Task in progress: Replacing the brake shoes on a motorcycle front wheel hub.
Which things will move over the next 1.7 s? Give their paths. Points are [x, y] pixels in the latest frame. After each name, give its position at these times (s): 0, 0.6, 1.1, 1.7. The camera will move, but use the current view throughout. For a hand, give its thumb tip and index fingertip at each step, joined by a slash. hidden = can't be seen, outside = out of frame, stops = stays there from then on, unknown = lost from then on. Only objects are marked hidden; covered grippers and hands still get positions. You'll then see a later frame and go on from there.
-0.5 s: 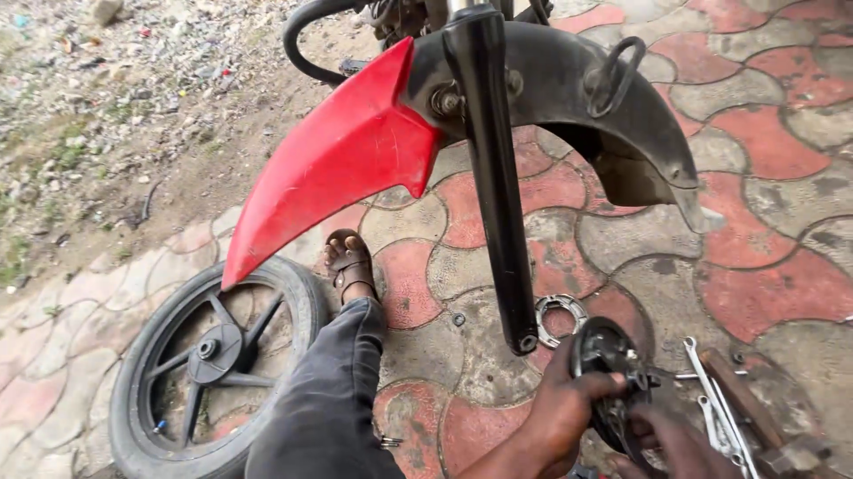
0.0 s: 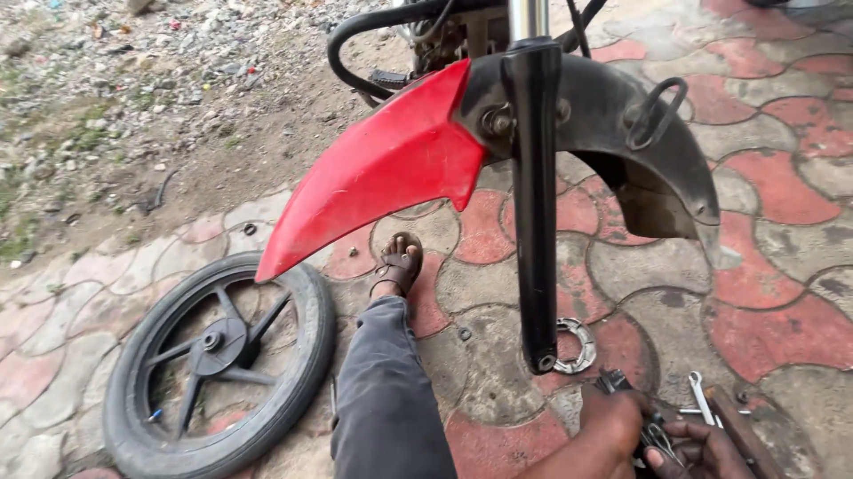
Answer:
black drum brake panel: [637, 420] [621, 431] [616, 426] [592, 392]
left hand: [643, 403]/[622, 393] [636, 420]/[619, 407] [621, 418]/[615, 391] [569, 382]/[579, 372]
right hand: [652, 450]/[669, 428] [651, 457]/[650, 453] [632, 455]/[638, 449] outside

